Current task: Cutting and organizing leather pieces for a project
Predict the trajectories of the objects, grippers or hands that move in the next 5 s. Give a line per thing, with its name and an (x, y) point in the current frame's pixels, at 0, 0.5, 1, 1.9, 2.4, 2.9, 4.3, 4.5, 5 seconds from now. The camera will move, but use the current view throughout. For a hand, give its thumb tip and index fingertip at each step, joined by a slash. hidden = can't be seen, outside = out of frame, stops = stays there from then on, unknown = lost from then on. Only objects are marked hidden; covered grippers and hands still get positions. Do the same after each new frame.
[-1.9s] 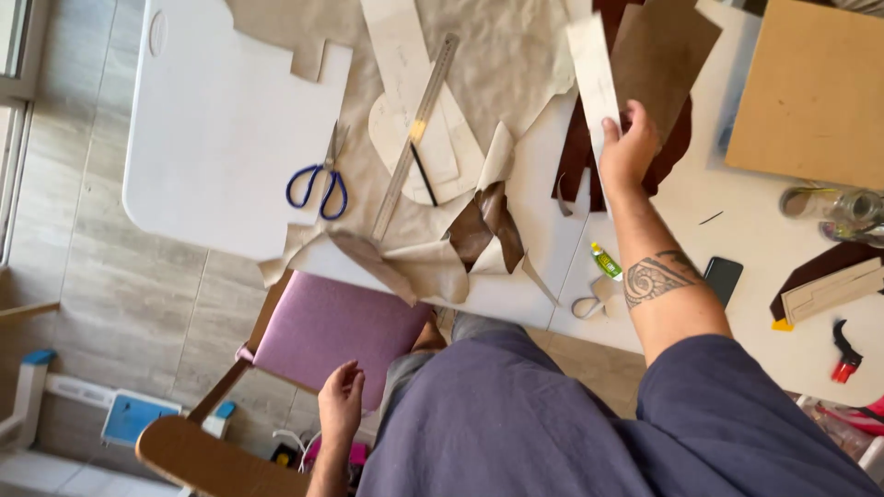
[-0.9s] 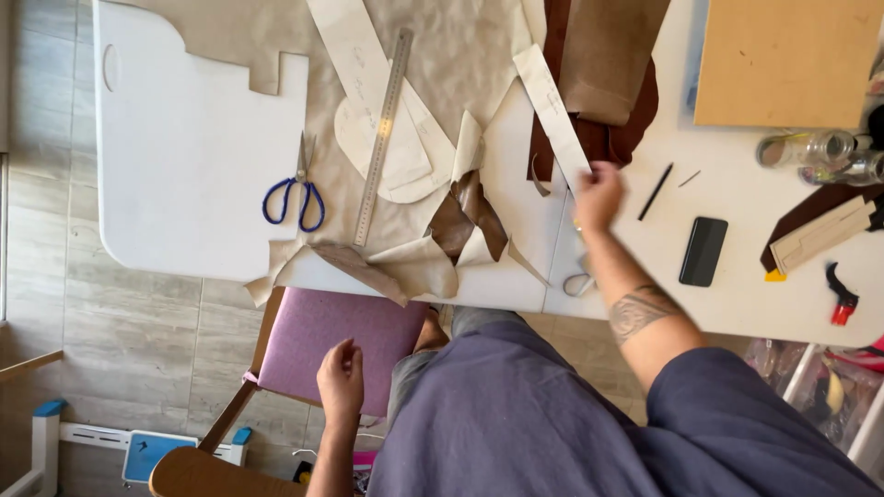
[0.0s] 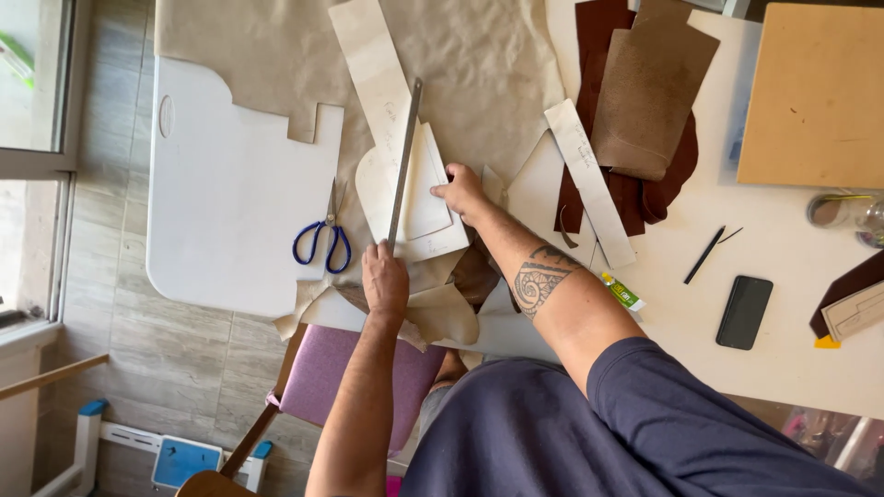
metal ruler: (405, 166) (347, 227) (410, 274) (722, 279) (725, 288) (713, 288) stops
stack of paper pattern pieces: (405, 159) (570, 158) (670, 212) stops
blue-handled scissors: (325, 233) (325, 233) (325, 233) (325, 233) (332, 230) (413, 288) (760, 362) stops
large beige and brown leather hide: (463, 97) (463, 97) (463, 97) (463, 97) (463, 97) (463, 97) (445, 204) (422, 236) (373, 231)
left hand: (392, 261)/(387, 244) (354, 330)/(359, 320) (408, 356)/(416, 354) (313, 308)/(288, 282) (359, 261)/(321, 217) (439, 330)/(406, 281) (400, 302)/(397, 304) (404, 318)/(394, 321) (390, 345)/(379, 321)
right hand: (435, 190)/(444, 173) (599, 196)/(610, 179) (541, 293)/(542, 278) (687, 317)/(690, 322) (639, 338)/(659, 324) (560, 388)/(565, 373) (611, 341)/(609, 326) (486, 360)/(475, 323) (473, 316)/(475, 307)

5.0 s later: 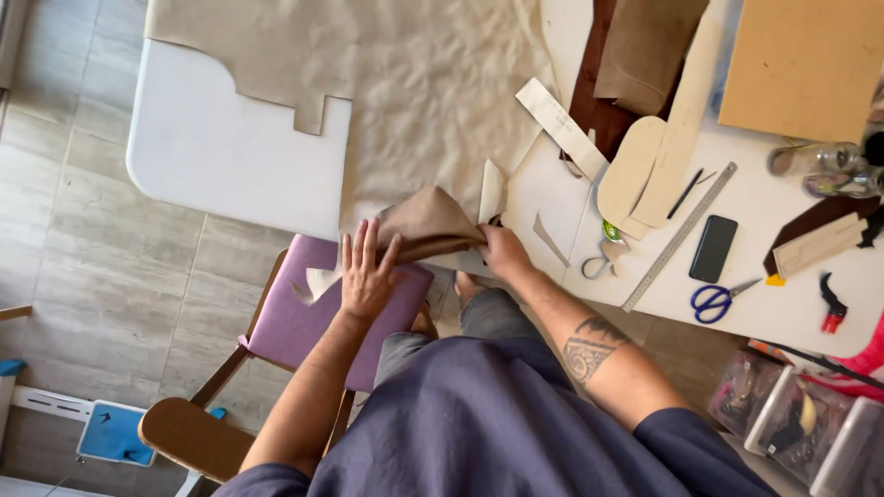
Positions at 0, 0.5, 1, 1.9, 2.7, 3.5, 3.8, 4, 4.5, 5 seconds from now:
narrow paper pattern strip: (562, 130) (562, 130) (561, 84) (640, 116) stops
large beige and brown leather hide: (414, 110) (420, 83) (423, 59) (373, 93) (368, 135) (348, 358) outside outside outside outside
left hand: (400, 258)/(394, 229) (366, 166)/(374, 151) (412, 210)/(420, 204) (397, 191)/(399, 187) (364, 154)/(370, 128) (158, 205)/(126, 200) (541, 456)/(565, 373) (585, 411)/(598, 386) outside outside
right hand: (474, 248)/(476, 240) (474, 189)/(485, 173) (588, 123)/(590, 115) (482, 214)/(474, 185) (445, 178)/(444, 137) (482, 323)/(472, 345) outside outside outside outside

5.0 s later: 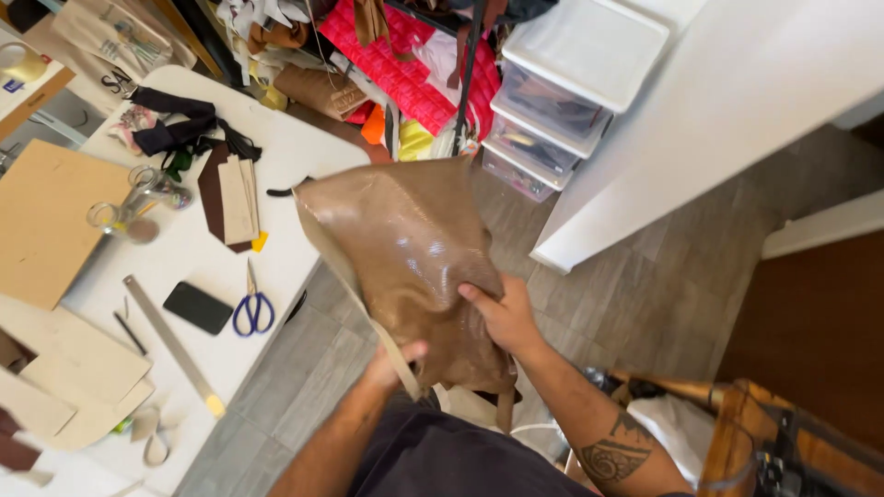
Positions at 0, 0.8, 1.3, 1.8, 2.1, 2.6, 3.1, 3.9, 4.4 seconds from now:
large beige and brown leather hide: (407, 269) outside hidden hidden hidden outside hidden hidden hidden
left hand: (436, 326)/(431, 311) outside outside outside outside (403, 6)/outside (453, 294)/(436, 303) (330, 449)/(314, 460) (19, 423)/outside
right hand: (459, 289)/(464, 290) (495, 111)/(491, 114) (520, 73)/(517, 80) (518, 98)/(516, 105) (481, 55)/(480, 61) (438, 52)/(432, 58) (403, 172)/(399, 179) (270, 373)/(271, 376) (230, 343)/(237, 339)

